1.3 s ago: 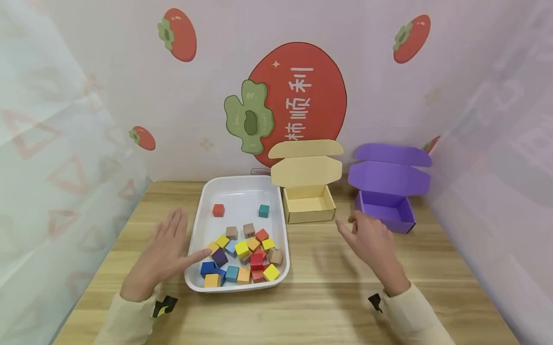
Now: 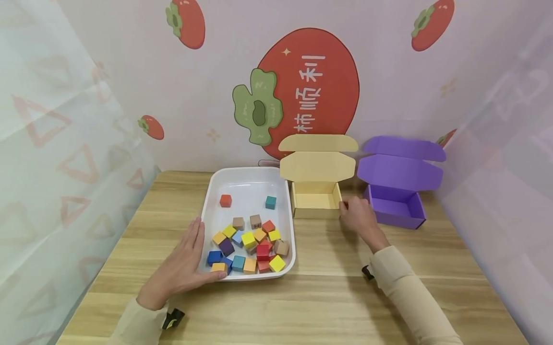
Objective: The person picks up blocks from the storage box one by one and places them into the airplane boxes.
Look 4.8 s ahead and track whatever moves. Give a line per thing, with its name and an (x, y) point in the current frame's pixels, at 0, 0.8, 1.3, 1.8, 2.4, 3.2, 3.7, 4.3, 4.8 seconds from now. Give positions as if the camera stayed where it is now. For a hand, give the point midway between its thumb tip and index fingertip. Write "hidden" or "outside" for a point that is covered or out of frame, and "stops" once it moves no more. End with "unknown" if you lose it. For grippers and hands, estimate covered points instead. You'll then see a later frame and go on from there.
yellow cardboard box: (316, 183) (319, 198) (321, 203) stops
yellow block: (277, 264) (277, 264) (277, 264) (277, 264) (277, 264) (276, 263) (275, 257) (304, 216) (304, 223)
right hand: (346, 209) (348, 225) (349, 232) (347, 226) (290, 250) (274, 267) (274, 260) (307, 220) (308, 227)

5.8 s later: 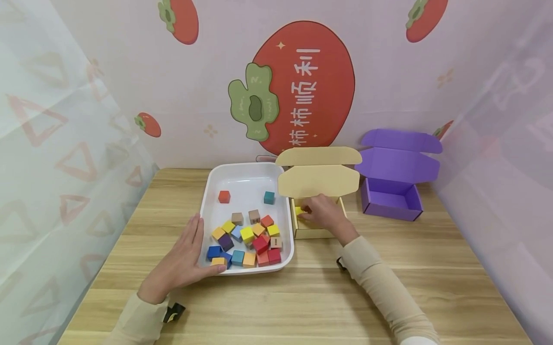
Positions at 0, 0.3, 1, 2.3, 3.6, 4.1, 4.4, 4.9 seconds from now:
red block: (260, 244) (260, 244) (260, 244) (260, 244) (313, 205) (310, 209) stops
right hand: (301, 217) (301, 215) (301, 211) (260, 246) (315, 208) (310, 210) stops

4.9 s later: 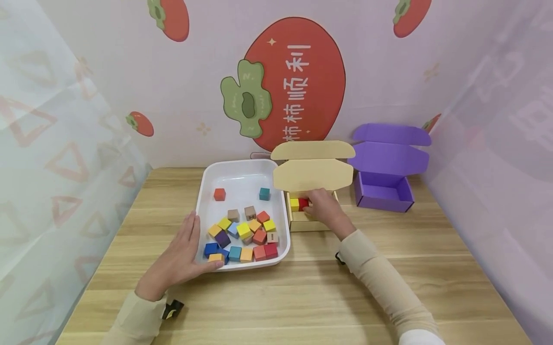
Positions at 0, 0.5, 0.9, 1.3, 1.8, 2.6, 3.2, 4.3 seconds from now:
yellow block: (244, 231) (244, 231) (244, 231) (244, 230) (251, 224) (297, 197) (296, 211) (294, 211)
right hand: (304, 207) (279, 209) (254, 224) (243, 232) (252, 228) (300, 200) (299, 214) (291, 204)

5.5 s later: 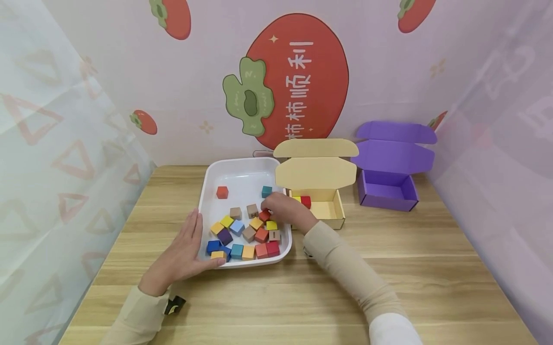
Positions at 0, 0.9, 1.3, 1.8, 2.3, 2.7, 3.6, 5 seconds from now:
orange-red block: (264, 216) (292, 198) (300, 208) (298, 212) stops
right hand: (264, 219) (294, 203) (304, 213) (301, 216) (301, 217) (302, 219) (297, 211) (274, 239)

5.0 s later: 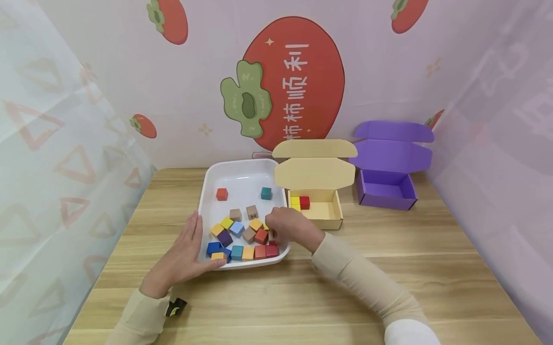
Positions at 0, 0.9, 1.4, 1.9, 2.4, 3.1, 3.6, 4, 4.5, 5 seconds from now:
plain wooden block: (273, 236) (285, 213) (306, 206) stops
yellow block: (266, 226) (266, 226) (266, 226) (266, 226) (266, 226) (266, 226) (267, 226) (270, 222) (292, 209) (308, 213)
right hand: (273, 239) (286, 217) (311, 208) (305, 213) (304, 212) (271, 225) (269, 229) (271, 225) (294, 213) (310, 217)

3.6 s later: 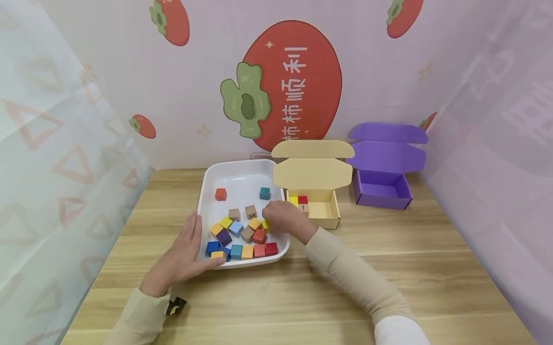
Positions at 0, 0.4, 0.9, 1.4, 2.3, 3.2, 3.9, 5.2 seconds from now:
yellow block: (266, 225) (270, 220) (292, 207) (307, 212) stops
red block: (271, 248) (271, 248) (271, 248) (271, 248) (271, 248) (270, 249) (271, 239) (313, 201)
right hand: (268, 228) (271, 224) (293, 212) (309, 216) (304, 214) (271, 251) (272, 246) (319, 203)

